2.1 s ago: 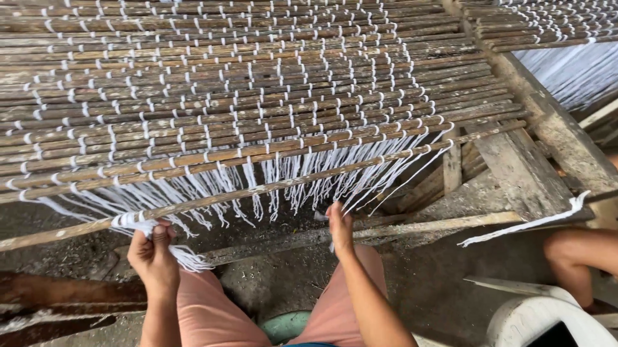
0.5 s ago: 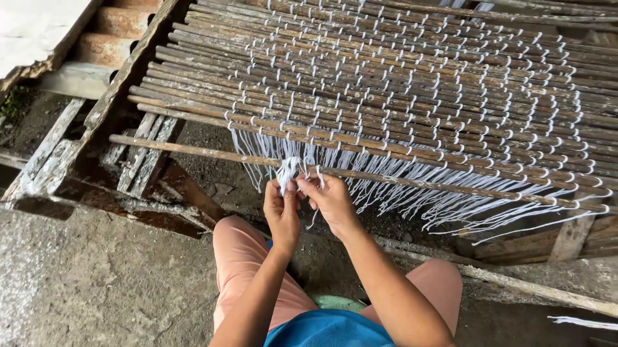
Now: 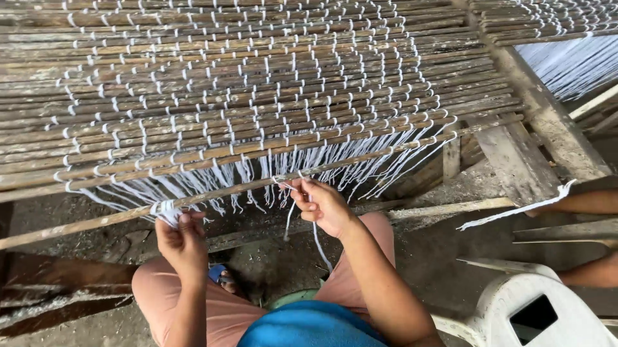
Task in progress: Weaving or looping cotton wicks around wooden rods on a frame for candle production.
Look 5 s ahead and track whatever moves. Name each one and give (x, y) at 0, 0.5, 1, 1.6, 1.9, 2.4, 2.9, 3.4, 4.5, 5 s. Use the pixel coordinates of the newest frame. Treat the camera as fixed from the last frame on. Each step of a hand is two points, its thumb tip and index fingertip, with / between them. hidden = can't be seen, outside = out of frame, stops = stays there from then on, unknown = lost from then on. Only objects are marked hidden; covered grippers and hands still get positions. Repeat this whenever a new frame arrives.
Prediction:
wooden rod: (266, 182) (273, 182) (250, 186) (248, 187) (245, 187) (245, 185) (257, 186) (253, 192) (246, 192) (242, 193)
bunch of white cotton wicks: (168, 213) (164, 215) (167, 216) (177, 214) (168, 214) (169, 213) (147, 219) (143, 225) (156, 223) (158, 226)
left hand: (181, 215)/(184, 216) (180, 216)/(181, 218) (179, 220)/(182, 220) (183, 223)/(191, 222) (166, 226)/(177, 221) (168, 223)/(180, 219) (142, 225)/(150, 224) (155, 225)/(166, 230) (159, 232)/(174, 226) (163, 234)/(168, 238)
right hand: (303, 181)/(293, 185) (361, 163)/(350, 179) (315, 198)/(308, 206) (184, 220)/(186, 214) (191, 207)/(192, 210) (223, 205)/(217, 204) (226, 195)/(225, 195) (304, 184)/(292, 190) (283, 227)/(287, 241) (274, 288)/(281, 285)

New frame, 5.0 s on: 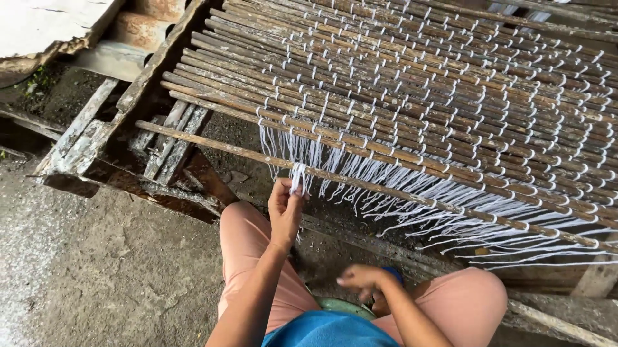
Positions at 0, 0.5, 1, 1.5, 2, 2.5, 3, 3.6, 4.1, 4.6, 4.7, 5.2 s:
wooden rod: (377, 188) (373, 186) (370, 186) (380, 190) (378, 190) (369, 188) (364, 184) (362, 185) (367, 187) stops
bunch of white cotton wicks: (298, 178) (298, 178) (295, 174) (291, 175) (291, 175) (290, 176) (295, 175) (292, 178) (291, 175) (275, 171) (270, 167) (276, 171)
left hand: (300, 187)/(300, 192) (298, 188)/(300, 188) (288, 180)/(295, 179) (290, 178)/(296, 180) (291, 179)/(295, 182) (290, 182)/(292, 179) (289, 187)/(292, 185) (291, 188)/(293, 187) (291, 185)/(298, 184) (277, 169)/(286, 172) (277, 169)/(287, 173) (294, 174)/(295, 178)
right hand: (337, 282)/(341, 284) (304, 184)/(303, 180) (309, 195)/(313, 184) (349, 180)/(339, 176) (394, 193)/(368, 197) (329, 283)/(342, 275) (297, 177)/(297, 176) (336, 180)/(335, 176) (312, 180)/(309, 175) (313, 179)/(310, 181) stops

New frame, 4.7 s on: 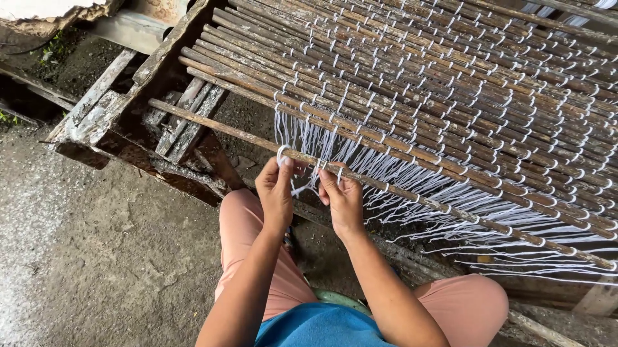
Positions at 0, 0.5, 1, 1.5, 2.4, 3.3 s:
left hand: (290, 159)/(300, 165) (306, 165)/(307, 170) (304, 161)/(305, 168) (305, 162)/(306, 168) (301, 159)/(302, 171) (269, 175)/(274, 176)
right hand: (323, 172)/(321, 173) (324, 171)/(324, 173) (332, 176)/(324, 179) (360, 174)/(329, 185) (348, 180)/(321, 195) (296, 229)/(292, 241)

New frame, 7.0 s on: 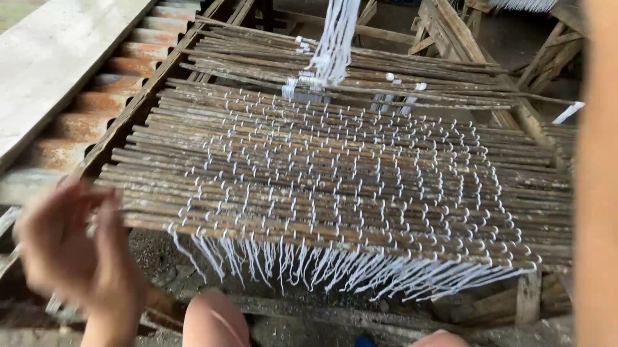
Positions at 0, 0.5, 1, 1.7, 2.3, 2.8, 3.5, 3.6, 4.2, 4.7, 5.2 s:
wooden rod: hidden hidden (318, 291) (345, 275) (355, 281) (322, 282) (325, 285) (323, 285) (323, 283) (321, 284) (318, 282)
bunch of white cotton wicks: (336, 40) (335, 140) outside (294, 295) (281, 290) (294, 290) (298, 298) (299, 302) (297, 299) (298, 300) (279, 296)
left hand: (104, 200)/(69, 195) (263, 299)/(286, 280) outside/(342, 298) (313, 284)/(317, 297) (302, 300)/(304, 293) (302, 294)/(299, 283) (310, 311)/(305, 298) (303, 307)/(303, 296) (292, 294)/(300, 295) (303, 302)/(306, 301) (280, 296)/(284, 296)

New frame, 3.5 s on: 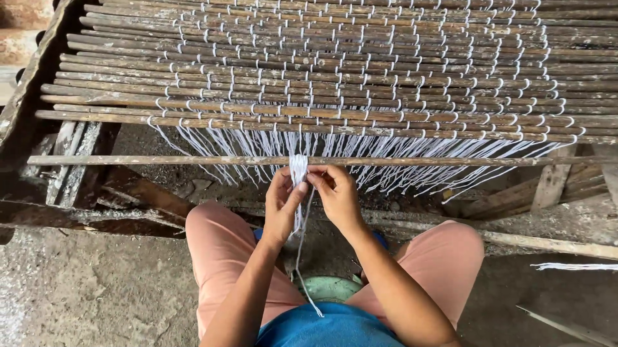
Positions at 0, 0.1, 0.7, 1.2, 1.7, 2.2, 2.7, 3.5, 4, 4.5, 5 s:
wooden rod: (323, 161) (322, 161) (323, 160) (319, 160) (317, 160) (365, 164) (368, 164) (317, 160) (317, 164) stops
bunch of white cotton wicks: (298, 176) (298, 177) (297, 176) (297, 176) (279, 174) (259, 168) (259, 166) (282, 168) (280, 173) stops
left hand: (309, 185)/(304, 175) (302, 181)/(302, 173) (291, 171)/(299, 173) (302, 176)/(306, 177) (280, 175)/(284, 175) (264, 171)/(268, 176) (266, 168)/(266, 167) (281, 176)/(288, 180) (277, 181)/(285, 181) (297, 174)/(293, 177) (285, 167)/(290, 180)
right hand: (310, 175)/(312, 171) (312, 177)/(317, 171) (337, 169)/(333, 167) (309, 179)/(310, 171) (338, 166)/(334, 168) (456, 166)/(441, 169) (558, 164)/(549, 175) (330, 213)/(328, 219) (291, 171)/(291, 166) (305, 173)/(305, 169) (340, 165)/(342, 163)

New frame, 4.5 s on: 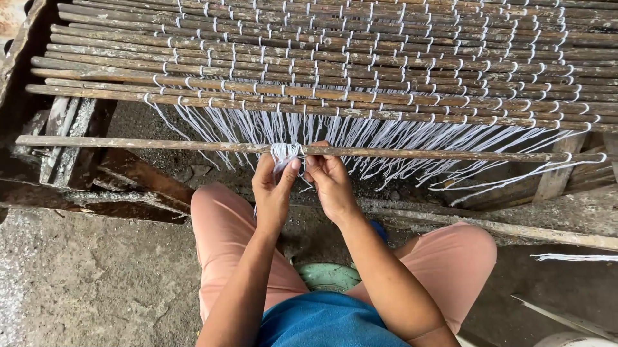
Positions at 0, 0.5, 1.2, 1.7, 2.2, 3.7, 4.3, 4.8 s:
wooden rod: (319, 150) (317, 151) (309, 149) (304, 147) (308, 148) (370, 162) stops
bunch of white cotton wicks: (285, 159) (281, 159) (281, 165) (282, 166) (277, 163) (258, 163) (252, 165) (258, 167)
left hand: (298, 160)/(294, 163) (286, 153)/(292, 166) (287, 165)/(285, 172) (294, 171)/(287, 170) (281, 169)/(278, 168) (269, 172)/(267, 174) (266, 172)/(263, 168) (271, 174)/(267, 166)
right hand: (307, 159)/(307, 155) (343, 152)/(345, 150) (301, 168)/(299, 160) (305, 167)/(305, 163) (350, 159)/(331, 161) (432, 170)/(422, 173) (501, 170)/(486, 168) (492, 171)/(468, 171)

